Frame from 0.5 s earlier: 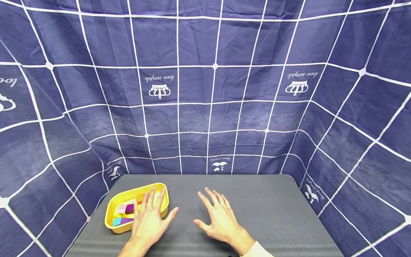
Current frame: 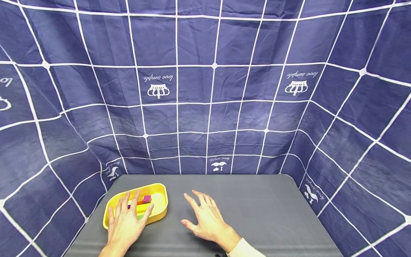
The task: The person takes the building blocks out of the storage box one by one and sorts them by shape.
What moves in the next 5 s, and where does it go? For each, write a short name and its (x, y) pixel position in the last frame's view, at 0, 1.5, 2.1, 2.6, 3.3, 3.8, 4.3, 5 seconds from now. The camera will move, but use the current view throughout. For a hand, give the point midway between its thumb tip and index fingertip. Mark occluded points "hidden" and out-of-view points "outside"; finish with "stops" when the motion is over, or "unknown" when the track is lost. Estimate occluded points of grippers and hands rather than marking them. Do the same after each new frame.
yellow storage box: (136, 208) (136, 209) (136, 209) (139, 209) (150, 213) (160, 214) (170, 214) (186, 215)
light pink rectangular block: (120, 210) (120, 210) (121, 209) (123, 210) (133, 212) (143, 213) (152, 213) (168, 212)
magenta cube block: (147, 198) (147, 198) (147, 199) (149, 200) (158, 203) (167, 204) (177, 205) (192, 207)
yellow rectangular block: (143, 207) (143, 207) (143, 208) (145, 208) (155, 212) (163, 213) (173, 214) (188, 216)
orange cube block: (140, 200) (140, 200) (139, 200) (141, 201) (151, 203) (160, 204) (170, 205) (185, 206)
left hand: (141, 201) (103, 217) (104, 217) (106, 217) (125, 214) (137, 216) (149, 216) (166, 216)
right hand: (180, 211) (157, 215) (155, 218) (158, 220) (172, 221) (181, 223) (191, 226) (208, 229)

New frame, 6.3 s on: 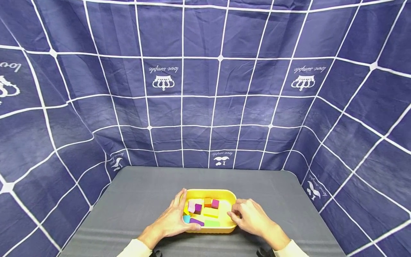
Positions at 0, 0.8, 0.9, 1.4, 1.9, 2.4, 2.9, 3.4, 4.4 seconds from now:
light pink rectangular block: (191, 206) (191, 207) (191, 207) (191, 207) (193, 205) (205, 198) (220, 191) (238, 185) (243, 195)
right hand: (229, 220) (192, 210) (189, 211) (186, 213) (187, 211) (199, 203) (216, 194) (234, 188) (240, 201)

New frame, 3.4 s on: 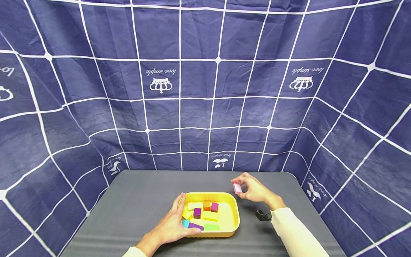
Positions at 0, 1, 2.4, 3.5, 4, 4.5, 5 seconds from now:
light pink rectangular block: (237, 188) (243, 198) stops
right hand: (233, 191) (240, 204) (233, 191) (210, 207) (209, 215) (210, 212) (212, 210)

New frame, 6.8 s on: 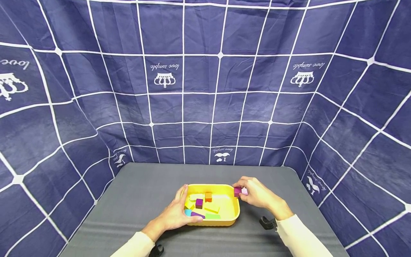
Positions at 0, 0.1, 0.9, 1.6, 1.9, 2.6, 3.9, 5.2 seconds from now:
magenta cube block: (237, 192) (239, 192) (247, 206) stops
right hand: (235, 193) (237, 193) (246, 209) (245, 210) (241, 199) (219, 200) (209, 214) (208, 206)

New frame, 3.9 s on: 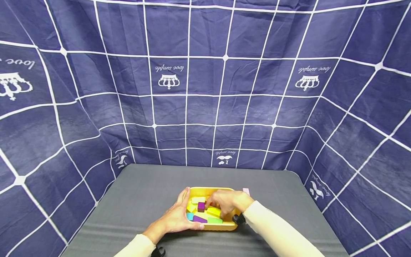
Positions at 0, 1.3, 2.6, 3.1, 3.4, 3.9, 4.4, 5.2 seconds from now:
yellow rectangular block: (214, 211) (216, 206) (230, 203) (242, 201) (247, 202) (256, 201) (260, 197) (256, 194)
right hand: (211, 218) (211, 210) (225, 206) (237, 206) (242, 206) (252, 205) (256, 200) (252, 198)

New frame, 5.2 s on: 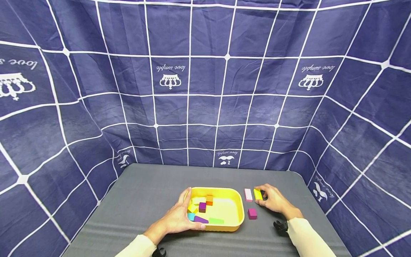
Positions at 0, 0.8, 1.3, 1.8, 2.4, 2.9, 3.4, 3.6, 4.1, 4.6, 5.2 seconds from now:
right hand: (254, 198) (254, 199) (257, 195) (251, 191) (233, 195) (218, 201) (208, 208) stops

